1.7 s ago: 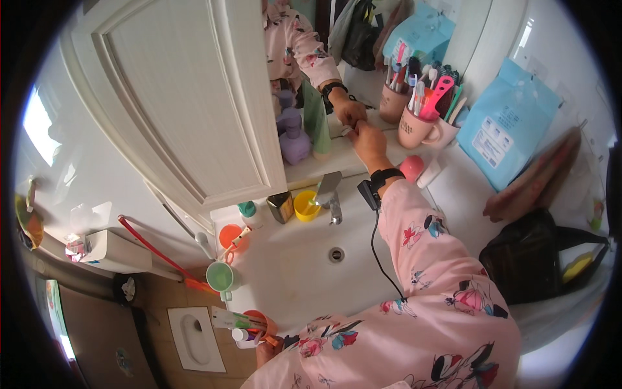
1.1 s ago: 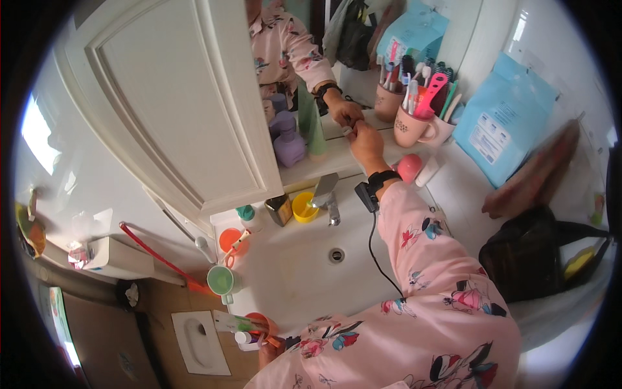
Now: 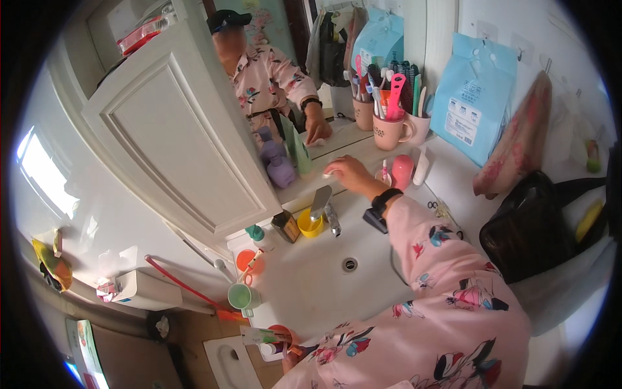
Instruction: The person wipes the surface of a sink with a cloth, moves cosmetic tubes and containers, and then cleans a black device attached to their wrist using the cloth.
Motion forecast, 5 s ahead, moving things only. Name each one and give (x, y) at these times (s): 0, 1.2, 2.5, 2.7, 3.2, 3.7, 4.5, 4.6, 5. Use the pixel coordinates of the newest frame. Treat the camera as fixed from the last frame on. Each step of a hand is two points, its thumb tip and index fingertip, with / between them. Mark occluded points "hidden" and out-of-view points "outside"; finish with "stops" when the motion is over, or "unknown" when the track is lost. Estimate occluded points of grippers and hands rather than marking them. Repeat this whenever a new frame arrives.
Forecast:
white wiping cloth: (328, 174) (385, 233) (419, 259) (416, 257) (416, 257) (423, 264) (425, 270) (428, 272) (417, 252)
orange cup with toothpaste tubes: (282, 338) (296, 315) (333, 148) stops
peach mug with toothbrushes and pink comb: (390, 131) (390, 131) (390, 131) (390, 131) (390, 131) (382, 133) (391, 141) (391, 165) (350, 238)
left hand: (305, 350)/(303, 351) (312, 340)/(309, 340) (338, 168)/(336, 176) (337, 166)/(335, 175) (344, 174)/(338, 173) (408, 143)/(400, 129) (405, 153)/(403, 159) (401, 186)/(401, 186) (350, 267)/(353, 264)
right hand: (336, 170)/(329, 168) (386, 222)/(378, 215) (422, 254)/(416, 250) (421, 253)/(414, 249) (419, 254)/(415, 249) (428, 264)/(423, 257) (429, 268)/(424, 262) (433, 262)/(428, 258) (411, 256)/(410, 251)

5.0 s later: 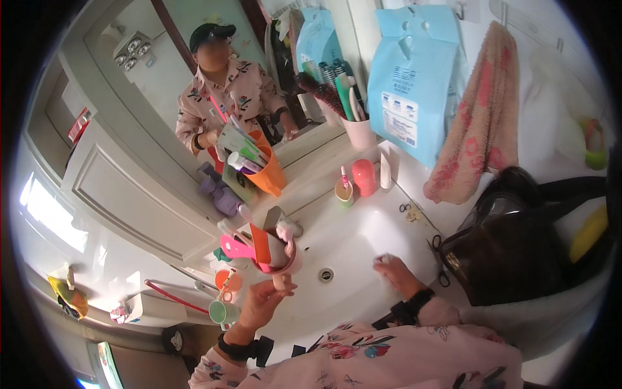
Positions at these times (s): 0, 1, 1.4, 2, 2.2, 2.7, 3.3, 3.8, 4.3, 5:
white wiping cloth: (383, 263) (335, 150) (331, 159) (335, 152) (333, 152) (324, 164) (324, 162) (331, 151) (308, 162) (314, 155)
peach mug with toothbrushes and pink comb: (283, 264) (250, 308) (252, 308) (244, 314) (244, 315) (241, 324) (241, 326) (243, 326) stops
left hand: (286, 290)/(291, 288) (263, 334)/(267, 330) (265, 334)/(269, 331) (260, 339)/(262, 336) (259, 339)/(262, 337) (254, 345)/(258, 344) stops
right hand: (376, 267)/(376, 262) (321, 173)/(332, 156) (321, 183)/(333, 163) (322, 177)/(334, 162) (319, 178)/(330, 163) (318, 181)/(330, 166) (317, 181)/(329, 166) (318, 172)/(331, 158) (310, 170)/(317, 162) (313, 163)/(324, 150)

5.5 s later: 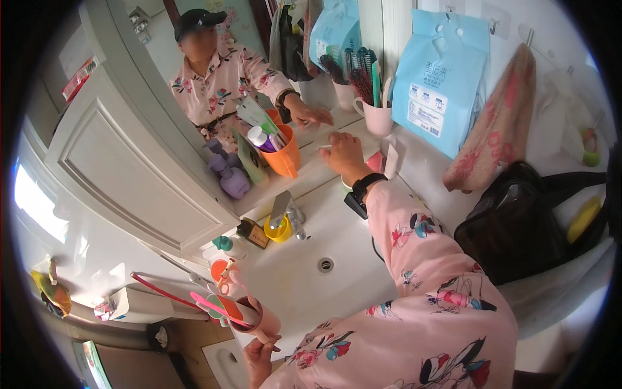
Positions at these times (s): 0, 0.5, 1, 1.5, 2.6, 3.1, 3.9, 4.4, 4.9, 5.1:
white wiping cloth: (328, 144) (335, 144) (314, 161) (320, 160) (395, 259) (402, 264) (401, 261) (414, 271) (414, 274) (412, 267)
peach mug with toothbrushes and pink comb: (257, 319) (257, 322) (258, 325) (257, 326) (328, 148) (318, 136) (324, 135) stops
left hand: (271, 343)/(275, 340) (273, 345)/(277, 340) (275, 350)/(279, 346) (274, 351)/(279, 347) (334, 172)/(339, 170) (324, 149)/(328, 150) (369, 143)/(368, 128) (380, 120)/(377, 114) (373, 121)/(370, 119) (373, 125)/(369, 123)
right hand: (323, 150)/(332, 137) (336, 154)/(332, 145) (325, 157)/(323, 154) (326, 158)/(323, 156) (397, 253)/(392, 252) (405, 256)/(400, 256) (404, 257)/(399, 257) (418, 264)/(412, 263) (418, 266)/(412, 265) (412, 261)/(408, 259)

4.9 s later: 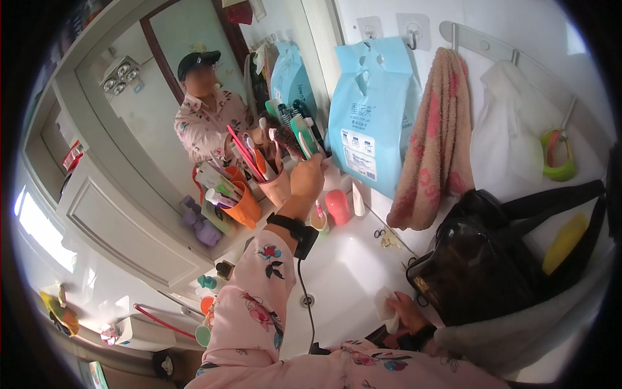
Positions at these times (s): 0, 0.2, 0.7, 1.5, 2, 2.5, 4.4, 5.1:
white wiping cloth: (386, 307) (383, 301) (352, 183) (358, 244) (345, 173) (319, 185) (270, 259) (282, 216)
pale pink mug with hairbrushes: (328, 173) (327, 174) (325, 167) (292, 282) (264, 336) (258, 340) (274, 347) (271, 354)
left hand: (323, 166)/(321, 165) (323, 171)/(319, 169) (320, 167)/(317, 165) (277, 294)/(274, 292) (260, 351)/(260, 348) (252, 353)/(254, 352) (261, 359)/(257, 357) (257, 365)/(254, 364)
right hand: (389, 300)/(385, 299) (381, 295)/(379, 293) (357, 184)/(364, 155) (376, 233)/(368, 228) (331, 193)/(338, 192) (317, 188)/(326, 181) (285, 258)/(277, 251) (274, 199)/(281, 197)

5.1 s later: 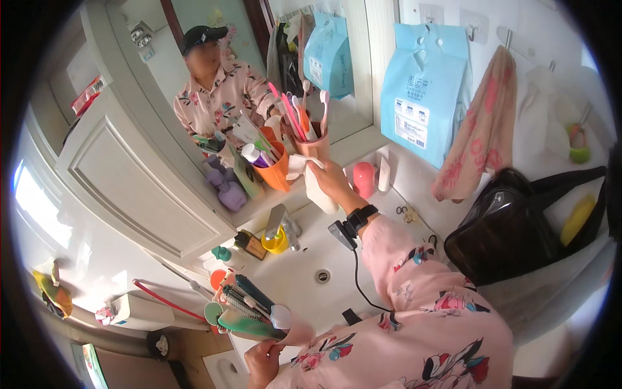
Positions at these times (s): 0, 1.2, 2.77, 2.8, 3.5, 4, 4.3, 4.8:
white wiping cloth: (315, 183) (364, 242) (381, 198) (381, 195) (345, 250) (306, 269) (305, 266) (299, 256)
pale pink mug with hairbrushes: (294, 332) (276, 336) (239, 355) stops
left hand: (279, 344)/(276, 343) (269, 349)/(267, 347) (285, 376)/(279, 370) (287, 376)/(281, 369) (291, 341)/(291, 336) (269, 234)/(262, 228) (266, 223)/(272, 224) (298, 253)/(302, 252)
right hand: (310, 163)/(314, 163) (369, 224)/(361, 227) (387, 195)/(380, 191) (385, 191)/(377, 187) (349, 233)/(345, 239) (313, 255)/(305, 260) (310, 256)/(305, 258) (304, 256)/(303, 263)

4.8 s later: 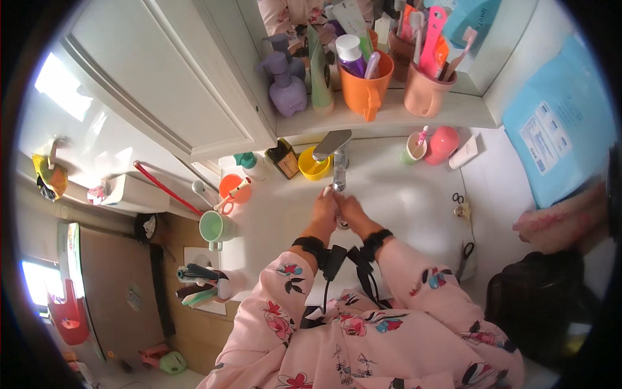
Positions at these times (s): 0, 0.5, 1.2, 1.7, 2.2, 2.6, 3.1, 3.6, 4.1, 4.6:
white wiping cloth: (330, 192) (354, 201) (346, 189) (347, 184) (348, 188) (349, 191) (341, 193) (332, 195) (337, 198) (344, 185)
left hand: (332, 188)/(335, 187) (343, 193)/(353, 192) (339, 184)/(346, 181) (354, 192)/(353, 184) (349, 188)/(351, 180) (347, 187)/(351, 181) (336, 187)/(339, 178) (331, 188)/(335, 182) (334, 189)/(339, 185) (332, 186)/(341, 185)
right hand: (337, 195)/(332, 200) (354, 183)/(353, 174) (334, 164)/(328, 141) (357, 182)/(355, 180) (346, 184)/(339, 187) (348, 181)/(341, 182) (339, 194)/(333, 187) (337, 201)/(334, 192) (341, 198)/(336, 188) (348, 185)/(346, 177)

